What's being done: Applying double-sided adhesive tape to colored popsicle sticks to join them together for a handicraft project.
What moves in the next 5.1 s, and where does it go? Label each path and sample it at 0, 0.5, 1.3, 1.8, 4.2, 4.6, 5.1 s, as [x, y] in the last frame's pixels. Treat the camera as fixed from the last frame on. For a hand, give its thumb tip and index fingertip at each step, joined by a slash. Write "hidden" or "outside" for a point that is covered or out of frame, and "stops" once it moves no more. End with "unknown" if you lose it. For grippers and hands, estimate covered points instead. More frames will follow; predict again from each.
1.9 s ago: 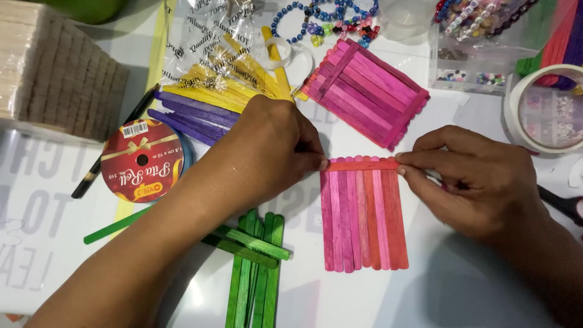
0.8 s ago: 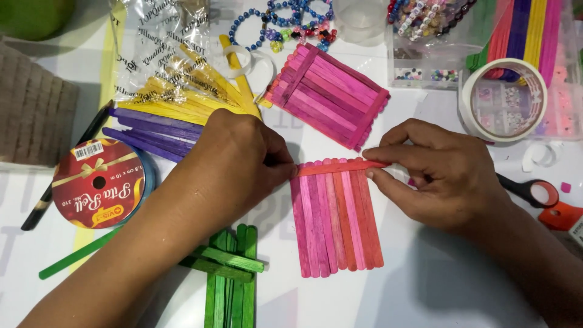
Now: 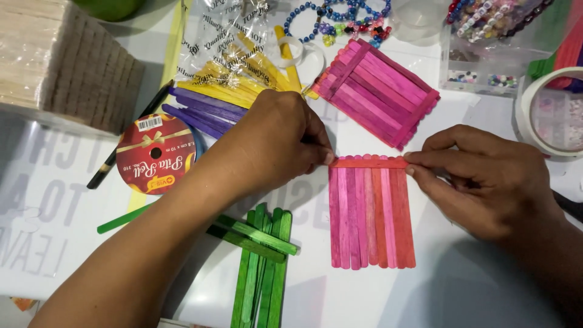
red popsicle stick: [369, 163] [369, 163] [370, 164] [371, 165] [412, 156] [392, 120] [417, 142]
black-handled scissors: [567, 204] [567, 204] [567, 204] [567, 204] outside outside outside
left hand: [329, 162]/[329, 162] [316, 152]/[328, 162] [322, 154]/[329, 165] [317, 156]/[324, 168] [406, 159]/[398, 181] [377, 117]/[372, 106] [396, 149]/[377, 147]
right hand: [414, 170]/[409, 161] [414, 170]/[409, 161] [415, 172]/[411, 160] [415, 174]/[410, 158] outside [554, 185]/[576, 128] [499, 153]/[545, 109]

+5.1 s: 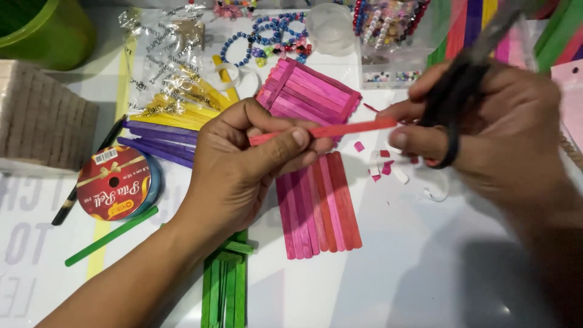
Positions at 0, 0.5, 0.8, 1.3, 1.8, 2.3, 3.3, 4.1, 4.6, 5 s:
red popsicle stick: [323, 132] [342, 170] [310, 128] [277, 161] [280, 166] [286, 170] [341, 183] [323, 163] stops
black-handled scissors: [466, 73] [393, 123] [361, 158] [351, 169] [354, 171] [358, 174] [417, 111] [400, 99] stops
left hand: [302, 139]/[286, 140] [331, 169]/[335, 169] [305, 132]/[313, 133] [310, 151]/[320, 148] [314, 160]/[321, 152] [320, 167]/[329, 160] [332, 190]/[341, 147] [259, 168]/[256, 183] [274, 169]/[270, 173] [282, 167]/[278, 171]
right hand: [392, 132]/[416, 92] [345, 179]/[364, 150] [356, 244]/[348, 177] [341, 252]/[350, 183] [344, 246]/[354, 186] [344, 246]/[363, 201] [367, 173]/[376, 148] [372, 150]/[378, 127] [369, 150]/[373, 129] [369, 150]/[373, 130]

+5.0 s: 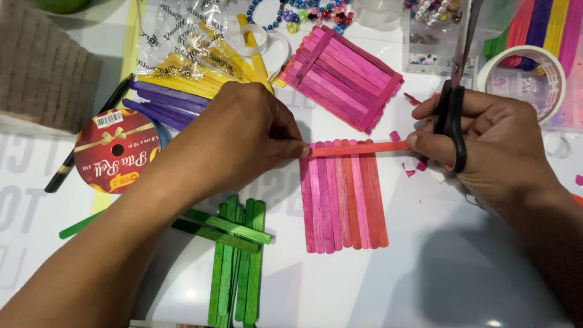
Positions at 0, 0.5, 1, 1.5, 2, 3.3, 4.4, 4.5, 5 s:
red popsicle stick: [358, 149] [371, 148] [374, 148] [391, 133] [399, 138] [417, 164] [347, 124] [346, 121] [315, 85]
black-handled scissors: [455, 84] [473, 84] [477, 86] outside [428, 170] [491, 172] [471, 141] [480, 186] [480, 186]
left hand: [310, 149]/[304, 154] [376, 163]/[373, 143] [380, 148]/[369, 149] [384, 145]/[384, 146] [402, 150]/[402, 150] [409, 157]/[412, 168] [339, 122]/[357, 119] [336, 117]/[352, 116] [306, 79]/[317, 77]
right hand: [407, 140]/[414, 117] [410, 142]/[416, 118] [412, 144]/[417, 120] [433, 184]/[460, 139] [388, 262]/[397, 185] [458, 228]/[479, 182] [474, 184]/[478, 185] [449, 156]/[451, 152] [359, 140]/[341, 138]

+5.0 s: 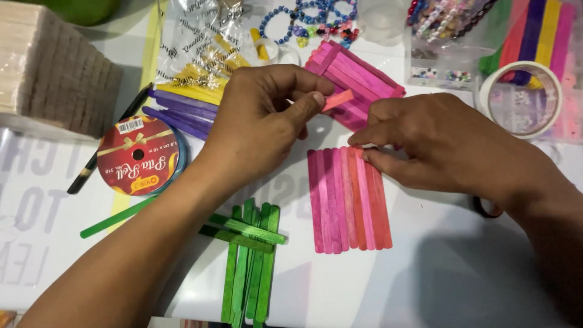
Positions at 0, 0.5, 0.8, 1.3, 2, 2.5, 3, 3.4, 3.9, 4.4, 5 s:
red popsicle stick: [333, 101] [340, 118] [333, 102] [301, 140] [363, 152] [404, 265] [382, 251] [410, 214] [387, 123] [375, 139] [366, 142]
short red stick offcut: [356, 148] [359, 152] hidden hidden hidden [429, 131] [429, 131] [429, 131] hidden hidden hidden
left hand: [326, 96]/[335, 94] [333, 109]/[342, 111] [332, 97]/[339, 117] [318, 168]/[281, 166] [365, 158]/[359, 134] [332, 146]/[336, 136] [335, 140]/[326, 142] [330, 145]/[337, 136] [329, 147]/[321, 137] [326, 143]/[333, 130] [297, 175]/[320, 126]
right hand: [371, 151]/[353, 149] [364, 156]/[363, 157] [376, 102]/[375, 110] [433, 122]/[466, 140] [376, 156]/[367, 144] [437, 251]/[430, 257] [414, 238]/[419, 251] [426, 206]/[425, 210] [403, 129]/[403, 127] [402, 142]/[395, 140] [391, 139]/[388, 137]

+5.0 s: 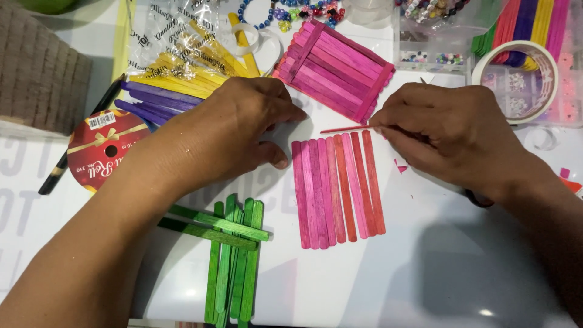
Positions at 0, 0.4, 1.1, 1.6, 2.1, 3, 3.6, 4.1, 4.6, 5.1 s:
red popsicle stick: [351, 128] [347, 129] [395, 162] [398, 155] [390, 160] [346, 133] [397, 127] [395, 140] [393, 136] [399, 184]
left hand: [280, 166]/[303, 114] [284, 164]/[303, 115] [289, 163]/[303, 117] [289, 163]/[301, 115] [290, 164]/[301, 116] [292, 165]/[306, 126] [292, 164]/[307, 124] [293, 166]/[307, 127] [293, 168]/[304, 128] [300, 160]/[307, 128]
right hand: [377, 125]/[374, 122] [376, 126]/[370, 126] [428, 137]/[410, 140] [442, 124]/[412, 127] [427, 129]/[401, 132] [375, 132]/[367, 129] [407, 128]/[396, 121] [439, 110]/[412, 107] [431, 110]/[413, 104] [434, 165]/[422, 165]

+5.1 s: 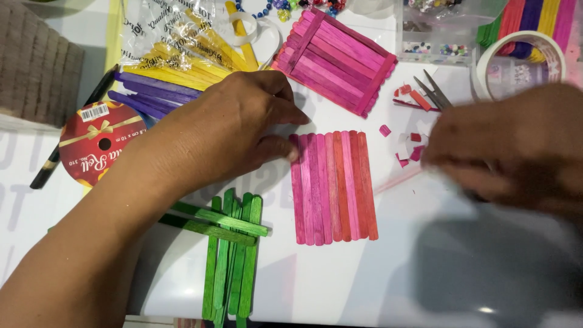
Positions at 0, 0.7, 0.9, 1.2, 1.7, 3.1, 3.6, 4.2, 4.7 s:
red popsicle stick: [401, 179] [398, 237] [396, 232] [394, 230] [401, 137] [439, 114] [348, 129] [334, 138] [331, 138]
left hand: [299, 155]/[307, 122] [339, 161]/[332, 137] [339, 162]/[333, 138] [340, 163]/[332, 139] [335, 163]/[326, 142] [315, 100]/[292, 113] [318, 131]/[325, 132] [304, 128]/[309, 126] [300, 127]/[302, 123]
right hand: [437, 160]/[425, 160] [434, 220]/[454, 225] [433, 212]/[453, 220] [436, 209]/[455, 219] [431, 150]/[433, 147] [478, 120]/[466, 113] [374, 128]/[362, 123] [358, 133]/[356, 131] [359, 128]/[356, 127]

